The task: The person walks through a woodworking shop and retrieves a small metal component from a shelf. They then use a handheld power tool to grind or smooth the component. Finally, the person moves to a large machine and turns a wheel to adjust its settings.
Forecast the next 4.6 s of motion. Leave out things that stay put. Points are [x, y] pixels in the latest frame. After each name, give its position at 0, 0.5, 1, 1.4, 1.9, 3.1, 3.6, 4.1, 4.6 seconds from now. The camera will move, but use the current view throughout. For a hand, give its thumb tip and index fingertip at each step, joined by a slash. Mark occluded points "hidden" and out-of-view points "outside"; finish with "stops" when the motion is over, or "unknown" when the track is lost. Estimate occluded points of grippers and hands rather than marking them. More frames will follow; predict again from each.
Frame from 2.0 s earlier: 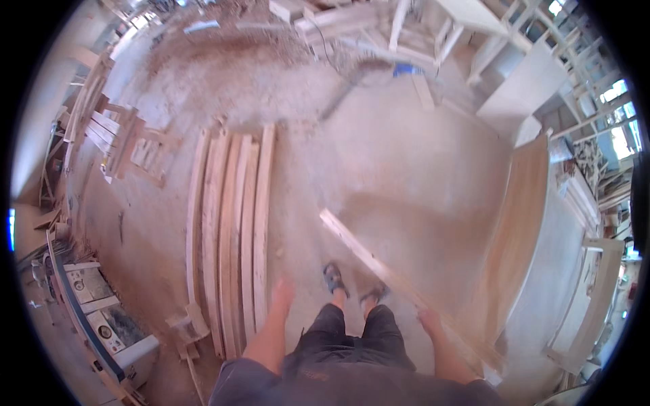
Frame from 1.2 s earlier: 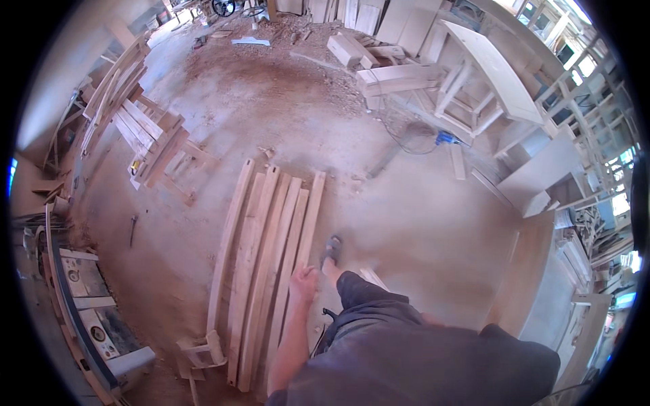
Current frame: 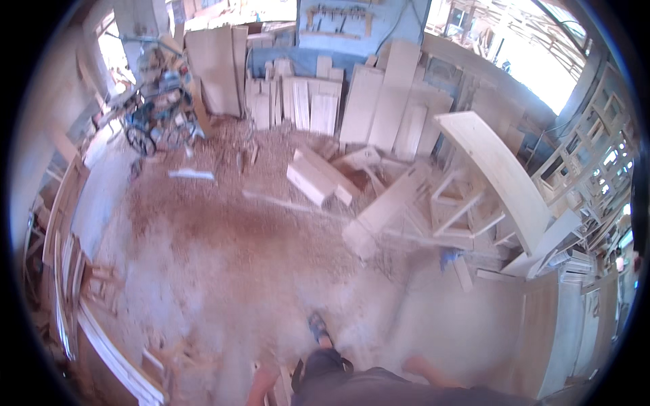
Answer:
left hand: [279, 375]/[270, 369] [246, 228]/[242, 223] [226, 204]/[223, 207] [200, 145]/[199, 147] [216, 117]/[216, 118] outside stops
right hand: [404, 368]/[405, 369] [355, 296]/[358, 298] [315, 171]/[313, 175] [276, 124]/[275, 128] [276, 109]/[278, 113] [305, 81]/[305, 84] [325, 14]/[324, 14] [326, 10]/[330, 4] [328, 8]/[330, 9]

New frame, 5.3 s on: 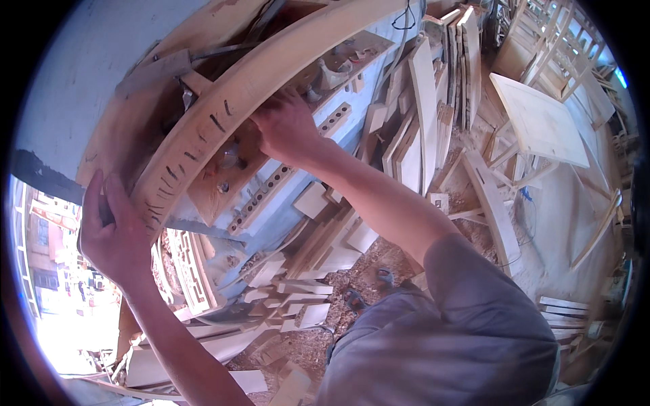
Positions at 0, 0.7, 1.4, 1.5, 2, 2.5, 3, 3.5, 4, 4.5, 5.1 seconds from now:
metal router bit: [223, 187] [223, 187] [223, 187] [223, 187] [223, 187] [223, 187] [226, 189] [228, 191] [267, 248] [286, 279] [280, 293]
left hand: [112, 180]/[102, 173] [114, 181]/[102, 173] [102, 186]/[93, 180] [102, 189]/[96, 182] [110, 182]/[104, 172] [116, 175]/[112, 166] [114, 180]/[107, 170] [115, 176]/[116, 166] [120, 228]/[98, 222] [295, 291]/[272, 271] [286, 303]/[274, 283]
right hand: [264, 126]/[250, 113] [272, 133]/[262, 124] [321, 239]/[316, 240] [322, 240]/[318, 241] [314, 191]/[310, 185] [252, 194]/[246, 185] [232, 193]/[224, 182] [231, 188]/[226, 179] [267, 222]/[253, 220] [292, 268]/[285, 261] [295, 312]/[291, 307]

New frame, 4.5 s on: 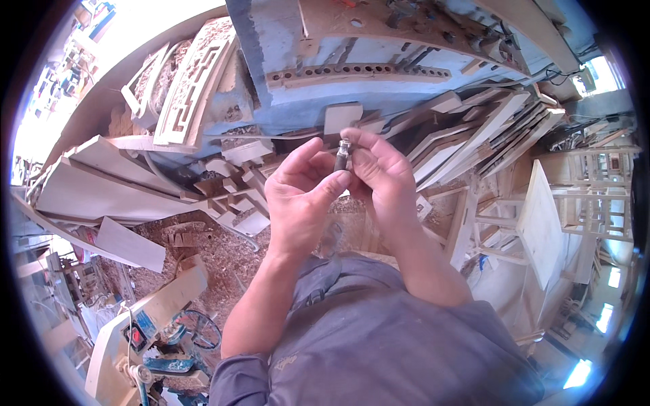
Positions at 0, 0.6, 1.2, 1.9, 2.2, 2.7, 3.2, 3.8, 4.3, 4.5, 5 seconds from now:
metal router bit: [342, 156] [321, 168] [327, 196] [330, 198] [328, 199] [321, 200] [320, 211] [319, 213] [317, 211] [319, 209] [321, 207]
left hand: [345, 176]/[325, 137] [322, 183]/[301, 155] [317, 212]/[304, 163] [330, 209]/[307, 179] [327, 209]/[305, 183] [322, 211]/[300, 187] [309, 217]/[310, 199] [300, 225]/[311, 198] [298, 211]/[307, 195] [299, 210]/[312, 188] [304, 208]/[311, 186]
right hand: [356, 150]/[344, 138] [326, 201]/[315, 193] [342, 223]/[321, 206] [351, 211]/[324, 215] [349, 212]/[329, 221] [340, 215]/[326, 227] [329, 225]/[331, 229] [328, 227]/[333, 223] [322, 223]/[331, 220] [324, 222]/[333, 219] [329, 218]/[336, 214]

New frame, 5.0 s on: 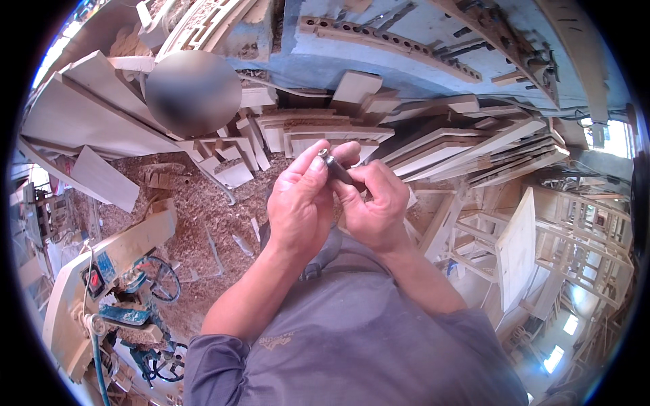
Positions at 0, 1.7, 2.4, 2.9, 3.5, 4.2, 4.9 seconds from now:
metal router bit: [334, 165] [345, 178] [347, 177] [355, 170] [369, 168] [427, 139] [382, 54]
left hand: [317, 161]/[330, 139] [328, 177]/[334, 153] [341, 177]/[337, 143] [353, 175]/[347, 137] [368, 174]/[355, 134] [428, 148]/[419, 114] [387, 59]/[373, 36]
right hand: [339, 180]/[349, 177] [356, 189]/[366, 182] [359, 187]/[370, 185] [366, 180]/[378, 178] [378, 176]/[387, 172] [429, 162]/[430, 158] [505, 51]/[510, 47]

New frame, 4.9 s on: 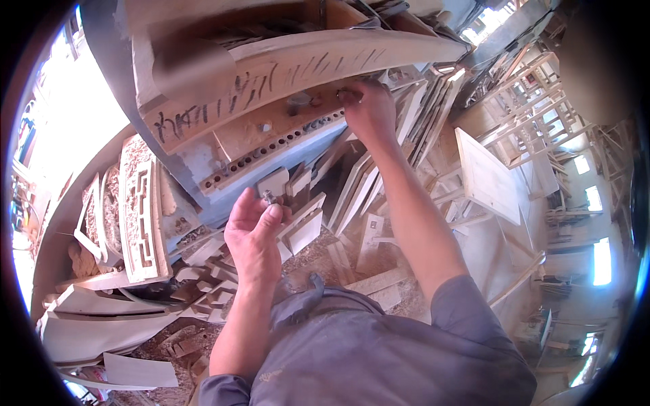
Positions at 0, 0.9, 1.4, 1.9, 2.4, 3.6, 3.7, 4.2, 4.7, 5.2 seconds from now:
metal router bit: [270, 200] [326, 199] [326, 219] [319, 222] [308, 219] [297, 193] [297, 196] [313, 207] [344, 231] [435, 268]
metal router bit: [340, 94] [341, 194] [337, 214] [337, 218] [367, 129] hidden hidden hidden hidden hidden
left hand: [275, 207]/[255, 186] [329, 208]/[304, 187] [333, 227]/[307, 214] [324, 229]/[304, 216] [315, 225]/[295, 214] [294, 198]/[293, 182] [294, 198]/[294, 182] [307, 209]/[312, 195] [336, 230]/[347, 226] [435, 269]/[435, 260]
right hand: [348, 93]/[349, 84] [347, 190]/[337, 184] [342, 222]/[337, 195] [336, 229]/[333, 208] [361, 138]/[365, 121] [329, 169]/[328, 162] [319, 198]/[318, 197] [321, 222]/[321, 220] [351, 245]/[348, 247] [440, 276]/[428, 278]

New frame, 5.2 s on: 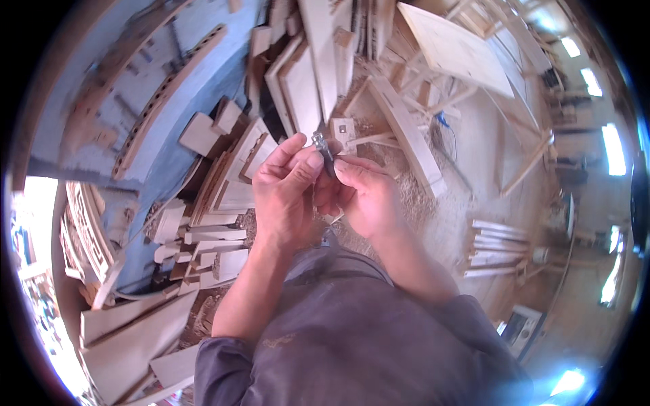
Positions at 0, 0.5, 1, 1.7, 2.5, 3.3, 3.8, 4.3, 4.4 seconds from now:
metal router bit: [323, 151] [446, 179] [444, 189] [451, 215] [451, 252] [438, 253] stops
left hand: [315, 154]/[317, 139] [435, 171]/[443, 150] [442, 178]/[458, 150] [452, 208]/[469, 173] [455, 248]/[462, 223] [443, 250]/[447, 222] [437, 252]/[444, 230] [441, 256]/[443, 226] [442, 257]/[442, 225]
right hand: [342, 162]/[323, 170] [453, 190]/[432, 199] [446, 202]/[421, 202] [453, 232]/[427, 226] [450, 265]/[434, 261] [436, 265]/[422, 262] [438, 268]/[424, 265] [437, 268]/[425, 259] [436, 265]/[424, 258]

